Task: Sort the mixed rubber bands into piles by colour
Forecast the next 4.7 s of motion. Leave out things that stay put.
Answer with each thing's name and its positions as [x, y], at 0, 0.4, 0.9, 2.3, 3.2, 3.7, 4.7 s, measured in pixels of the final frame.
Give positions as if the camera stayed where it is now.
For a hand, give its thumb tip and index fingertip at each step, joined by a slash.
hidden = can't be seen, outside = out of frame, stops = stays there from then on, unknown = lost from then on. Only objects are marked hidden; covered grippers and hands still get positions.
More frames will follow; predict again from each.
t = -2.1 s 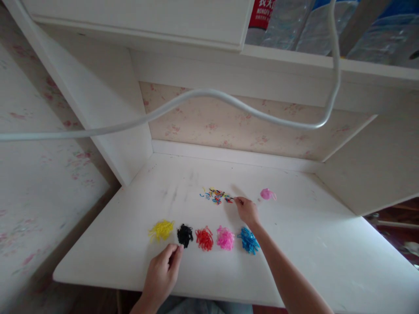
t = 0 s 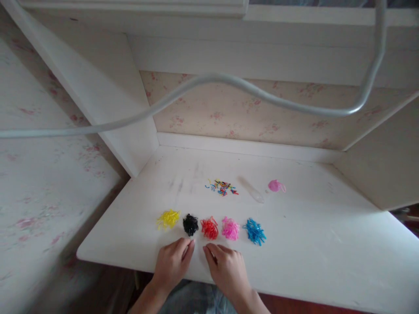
red rubber band: hidden hidden hidden hidden [222, 192] [210, 217] hidden
left hand: [192, 245]/[191, 249] [195, 244]/[197, 235] [196, 243]/[200, 232] [211, 215]/[212, 217] [225, 195]/[222, 195] [209, 218]/[208, 220] [176, 240]/[171, 255]
right hand: [209, 247]/[209, 257] [241, 260]/[236, 257] [242, 199]/[241, 196] [244, 240]/[239, 238] [255, 249]/[249, 245] [254, 249]/[248, 246] [209, 195]/[210, 191]

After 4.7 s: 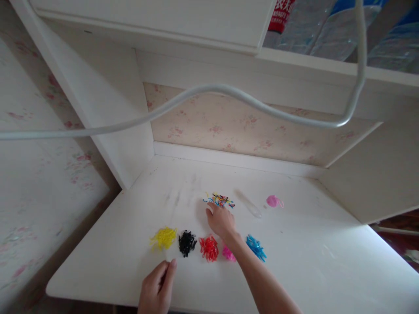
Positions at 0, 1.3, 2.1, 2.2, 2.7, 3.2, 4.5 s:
blue rubber band: [208, 202] [262, 248] hidden hidden hidden hidden hidden
blue rubber band: hidden hidden [226, 204] [226, 204] [249, 230] hidden hidden
left hand: [175, 263]/[168, 282] [203, 268]/[197, 283] [228, 209]/[225, 206] [228, 208]/[225, 206] [247, 231]/[243, 233] [243, 229]/[242, 234] [216, 271]/[203, 290]
right hand: [209, 210]/[209, 205] [267, 255]/[262, 249] [281, 270]/[274, 264] [281, 270]/[274, 264] [281, 270]/[274, 264] [282, 271]/[274, 265] [225, 215]/[223, 214]

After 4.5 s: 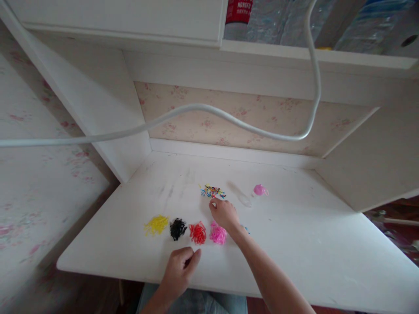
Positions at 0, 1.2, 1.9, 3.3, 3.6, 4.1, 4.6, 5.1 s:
blue rubber band: hidden [205, 190] [248, 228] hidden hidden hidden hidden hidden
blue rubber band: hidden hidden hidden [202, 188] [201, 191] [247, 227] hidden hidden
left hand: [199, 252]/[187, 267] [197, 251]/[187, 268] [200, 254]/[189, 267] [202, 191]/[204, 189] [203, 193]/[203, 195] [247, 223]/[245, 228] [190, 236]/[193, 232] [160, 240]/[161, 236]
right hand: [212, 204]/[212, 204] [206, 192]/[205, 194] [251, 232]/[249, 232] [261, 245]/[258, 243] [261, 245]/[257, 244] [262, 246]/[258, 245] [254, 231]/[249, 227] [251, 223]/[244, 219]

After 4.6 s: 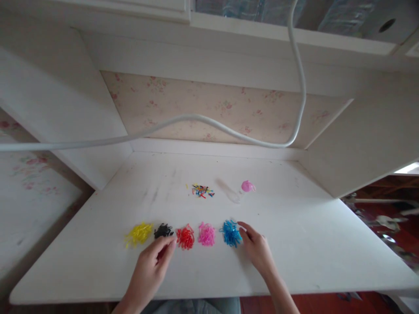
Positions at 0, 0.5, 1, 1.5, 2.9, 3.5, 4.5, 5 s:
left hand: [173, 245]/[177, 239] [140, 253]/[142, 247] [138, 256]/[142, 249] [139, 253]/[142, 245] [197, 194]/[196, 194] [190, 194]/[191, 195] [175, 235]/[179, 230] [133, 253]/[135, 248]
right hand: [243, 229]/[237, 226] [239, 221]/[232, 218] [215, 192]/[214, 192] unknown

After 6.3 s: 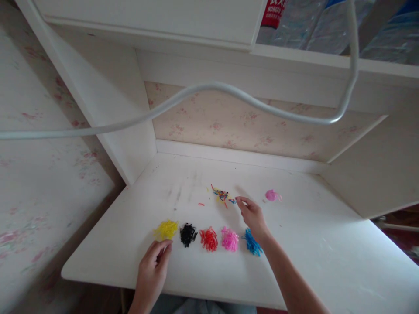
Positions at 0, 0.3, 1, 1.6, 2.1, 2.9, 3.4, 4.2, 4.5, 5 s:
blue rubber band: [232, 201] [257, 232] hidden hidden hidden hidden hidden hidden hidden hidden
red rubber band: [201, 204] [201, 204] [201, 204] [201, 204] [206, 206] [202, 230] hidden hidden hidden hidden
red rubber band: [226, 205] [226, 205] [226, 205] [226, 205] [226, 205] [226, 205] [226, 205] [223, 215] [217, 231] hidden
left hand: [171, 249]/[172, 244] [174, 250]/[175, 244] [171, 243]/[169, 239] [198, 213]/[198, 210] [205, 207]/[204, 209] [203, 234]/[205, 233] [185, 256]/[175, 275] [183, 254]/[172, 271] [184, 254]/[173, 271] [187, 255]/[176, 271]
right hand: [238, 201]/[235, 200] [261, 236]/[257, 233] [282, 241]/[277, 239] [284, 246]/[279, 242] [284, 245]/[279, 241] [282, 243]/[277, 240] [236, 218]/[235, 216] [225, 215]/[223, 219] [221, 230]/[216, 234] [230, 234]/[226, 238]

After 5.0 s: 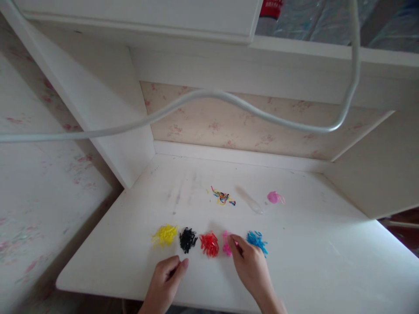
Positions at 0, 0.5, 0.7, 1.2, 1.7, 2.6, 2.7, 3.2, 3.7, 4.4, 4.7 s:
yellow rubber band: hidden [221, 204] [220, 204] [205, 207] [159, 240] hidden hidden hidden hidden hidden hidden
yellow rubber band: hidden hidden hidden hidden [227, 205] [225, 207] [219, 210] [163, 234] hidden hidden hidden
left hand: [186, 262]/[174, 280] [215, 217]/[213, 220] [219, 206]/[218, 204] [204, 207]/[204, 208] [157, 245]/[157, 242] [159, 249]/[159, 243] [158, 249]/[159, 243] [155, 249]/[157, 244] [159, 246]/[161, 242] [215, 205]/[215, 203] [216, 197]/[215, 195]
right hand: [231, 240]/[227, 244] [280, 256]/[275, 261] [279, 255]/[274, 260] [276, 254]/[271, 256] [228, 213]/[228, 213] [227, 210]/[226, 212] [220, 211]/[219, 213] [169, 232]/[170, 236] [243, 241]/[241, 240] [277, 255]/[273, 253] [278, 253]/[273, 252]

